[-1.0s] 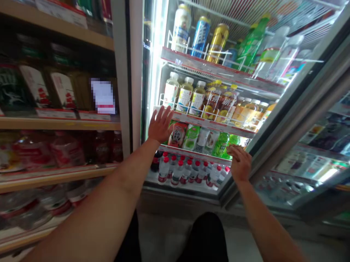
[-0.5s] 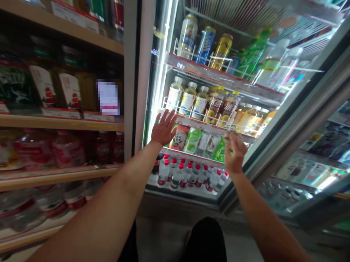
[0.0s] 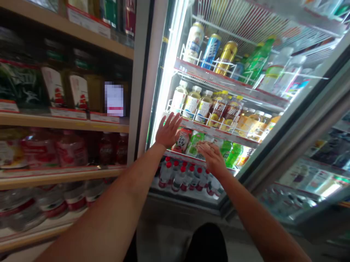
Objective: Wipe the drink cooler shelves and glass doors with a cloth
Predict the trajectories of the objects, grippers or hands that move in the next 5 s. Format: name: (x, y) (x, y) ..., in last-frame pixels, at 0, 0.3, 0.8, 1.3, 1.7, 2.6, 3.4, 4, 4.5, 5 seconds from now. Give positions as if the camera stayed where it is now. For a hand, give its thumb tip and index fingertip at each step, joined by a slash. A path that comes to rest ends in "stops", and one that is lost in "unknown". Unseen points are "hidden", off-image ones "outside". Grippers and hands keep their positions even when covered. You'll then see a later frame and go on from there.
beige patterned cleaning cloth: (207, 149) (205, 143) (197, 135) (210, 99) (226, 107) (249, 129) (266, 128) (255, 101) (231, 99) (209, 98)
right hand: (208, 151)/(201, 143) (204, 148)/(197, 139) (195, 136)/(187, 127) (203, 108)/(198, 92) (220, 116)/(216, 102) (243, 132)/(241, 120) (261, 129)/(264, 116) (246, 103)/(246, 90) (224, 104)/(220, 90) (205, 102)/(198, 89)

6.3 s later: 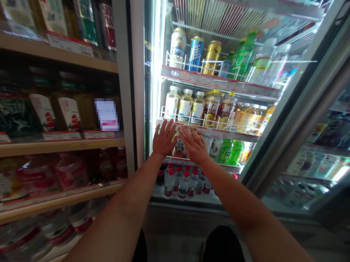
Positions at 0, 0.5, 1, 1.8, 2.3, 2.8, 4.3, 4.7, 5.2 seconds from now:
beige patterned cleaning cloth: (189, 136) (191, 141) (193, 143) (205, 146) (202, 136) (188, 129) (186, 134) (187, 128) (193, 138)
left hand: (176, 136)/(177, 123) (177, 137)/(176, 123) (192, 155)/(200, 143) (201, 152)/(213, 147) (202, 143)/(212, 138) (188, 141)/(197, 135) (187, 145)/(195, 136) (186, 141)/(195, 129) (193, 146)/(202, 136)
right hand: (185, 143)/(178, 132) (194, 147)/(186, 138) (221, 141)/(222, 128) (234, 135)/(242, 123) (234, 135)/(242, 123) (234, 135)/(243, 123) stops

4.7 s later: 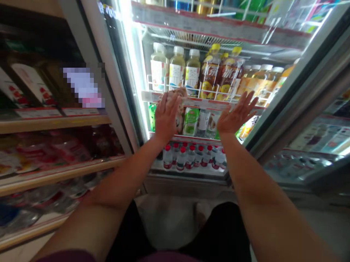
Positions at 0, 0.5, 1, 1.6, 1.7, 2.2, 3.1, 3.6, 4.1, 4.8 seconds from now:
beige patterned cleaning cloth: (174, 100) (182, 111) (188, 116) (176, 100) (168, 92) (168, 101) (173, 115) (170, 113) (165, 94) (171, 113)
left hand: (174, 115)/(183, 101) (183, 121)/(192, 109) (187, 123)/(198, 112) (176, 115)/(188, 103) (173, 113)/(182, 99) (172, 117)/(180, 105) (168, 120)/(179, 110) (168, 120)/(178, 109) (166, 109)/(176, 98) (167, 118)/(180, 108)

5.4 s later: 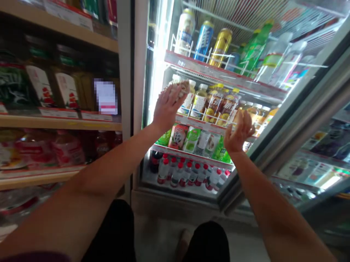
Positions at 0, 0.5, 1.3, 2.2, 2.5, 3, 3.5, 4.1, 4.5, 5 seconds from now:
beige patterned cleaning cloth: (177, 91) (182, 77) (210, 98) (214, 77) (248, 68) (223, 77) (218, 80) (240, 78) (235, 79) (240, 81)
left hand: (175, 109)/(188, 98) (182, 99)/(196, 87) (200, 106)/(204, 83) (189, 99)/(195, 81) stops
right hand: (229, 125)/(239, 112) (229, 117)/(237, 103) (209, 109)/(202, 98) (212, 86)/(210, 72) (234, 76)/(239, 60) (216, 86)/(214, 72) (214, 89)/(213, 73) (230, 81)/(236, 65) (225, 85)/(230, 69) (228, 85)/(234, 70)

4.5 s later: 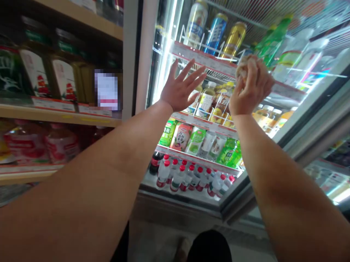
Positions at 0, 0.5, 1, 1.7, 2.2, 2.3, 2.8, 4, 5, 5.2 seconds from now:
beige patterned cleaning cloth: (253, 73) (258, 76) (233, 82) (251, 77) (247, 28) (231, 31) (246, 22) (258, 83) (250, 115) (280, 119)
right hand: (241, 79)/(247, 62) (244, 79)/(251, 63) (222, 91)/(222, 76) (239, 85)/(243, 66) (233, 40)/(238, 18) (221, 37)/(221, 16) (231, 35)/(235, 14) (249, 92)/(250, 75) (241, 123)/(238, 111) (268, 122)/(273, 108)

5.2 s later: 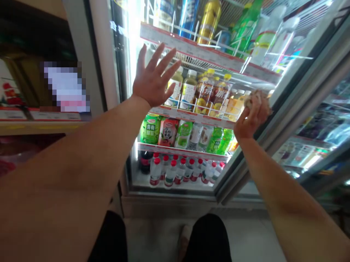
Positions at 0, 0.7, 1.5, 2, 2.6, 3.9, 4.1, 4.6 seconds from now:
beige patterned cleaning cloth: (258, 104) (260, 29) (263, 39) (219, 65) (236, 83) (272, 82) (283, 75) (248, 85)
right hand: (248, 109)/(252, 93) (250, 36)/(251, 18) (251, 40)/(261, 19) (212, 76)/(207, 59) (221, 89)/(226, 68) (260, 89)/(265, 70) (275, 77)/(284, 61) (233, 96)/(235, 77)

